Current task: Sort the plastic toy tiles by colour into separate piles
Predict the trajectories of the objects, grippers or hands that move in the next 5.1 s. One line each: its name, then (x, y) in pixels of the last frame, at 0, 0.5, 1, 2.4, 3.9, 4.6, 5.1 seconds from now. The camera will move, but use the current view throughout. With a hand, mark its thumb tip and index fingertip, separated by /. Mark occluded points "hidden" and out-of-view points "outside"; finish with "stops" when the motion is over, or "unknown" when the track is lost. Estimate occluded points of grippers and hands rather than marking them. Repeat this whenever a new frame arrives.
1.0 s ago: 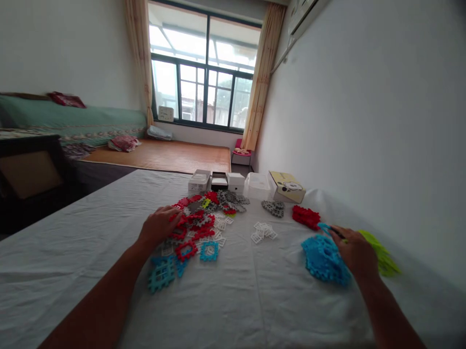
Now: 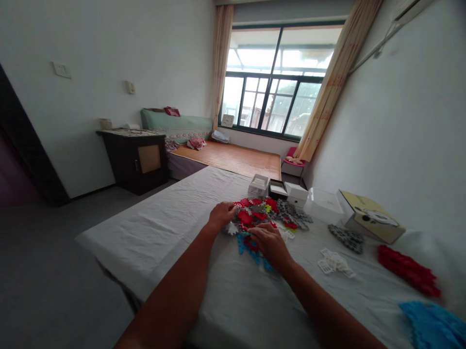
blue square lattice tile: (293, 262) (360, 263) hidden hidden hidden hidden hidden
blue toothed tile: hidden hidden hidden hidden (260, 243) (262, 245) (392, 279)
blue triangular tile: (249, 257) (249, 257) (249, 257) (249, 257) (249, 257) (244, 248) (251, 247)
left hand: (237, 208)/(236, 213) (258, 229)/(258, 231) (275, 270)/(278, 258) (281, 245)/(282, 248) (246, 236)/(249, 236) (237, 250)/(249, 249) (250, 254)/(259, 253)
right hand: (252, 238)/(247, 232) (374, 264)/(370, 255) outside outside (269, 255)/(260, 235) (270, 251)/(264, 240) (405, 285)/(399, 275)

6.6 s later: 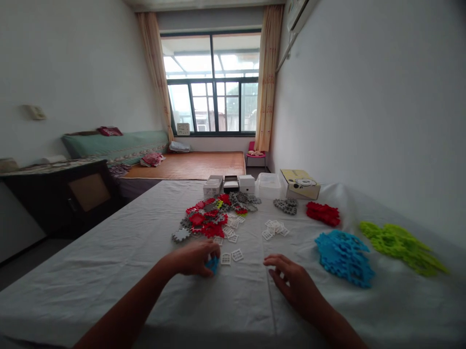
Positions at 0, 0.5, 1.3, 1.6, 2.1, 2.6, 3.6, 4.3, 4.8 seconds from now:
blue triangular tile: (213, 263) (267, 243) hidden hidden hidden hidden hidden hidden hidden
white window tile: (237, 255) (237, 255) (237, 255) (248, 236) hidden hidden hidden hidden hidden
white window tile: (226, 259) (226, 259) (226, 259) (226, 259) (226, 259) (254, 251) hidden hidden hidden
small white lattice tile: hidden hidden hidden hidden hidden hidden hidden (238, 223) (253, 222)
left hand: (208, 277)/(216, 261) (267, 257)/(277, 236) (239, 237)/(247, 228) (196, 212)/(203, 210) (177, 213)/(182, 210) (180, 215)/(184, 212) stops
right hand: (274, 273)/(264, 269) (274, 238)/(273, 230) (252, 232)/(250, 231) (249, 238)/(246, 236) (254, 224)/(248, 222) (249, 253)/(250, 244) (241, 234)/(236, 225) (241, 225)/(234, 220) (252, 218)/(252, 217)

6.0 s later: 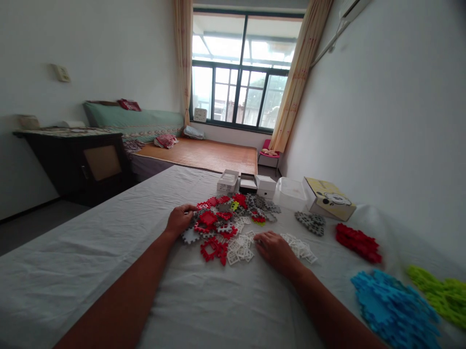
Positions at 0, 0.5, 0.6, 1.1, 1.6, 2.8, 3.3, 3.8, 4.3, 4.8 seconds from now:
small white lattice tile: hidden hidden hidden hidden hidden (250, 243) (283, 238) hidden hidden hidden
right hand: (260, 243)/(253, 240) (254, 247)/(248, 236) (243, 261)/(238, 244) (257, 240)/(252, 239) (261, 241)/(256, 235) (250, 250)/(246, 239) (282, 231)/(280, 232) (243, 253)/(238, 250) (276, 233)/(274, 230) (251, 248)/(244, 246)

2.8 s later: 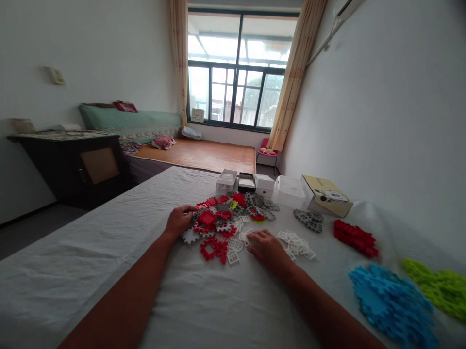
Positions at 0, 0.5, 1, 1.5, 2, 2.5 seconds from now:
small white lattice tile: (249, 241) (282, 236) hidden hidden hidden hidden
small white lattice tile: hidden hidden hidden hidden (249, 245) (277, 231)
right hand: (249, 249)/(245, 238) (280, 229)/(278, 230) (242, 252)/(237, 249) (274, 231)/(273, 228) (250, 247)/(244, 245) (277, 233)/(274, 234)

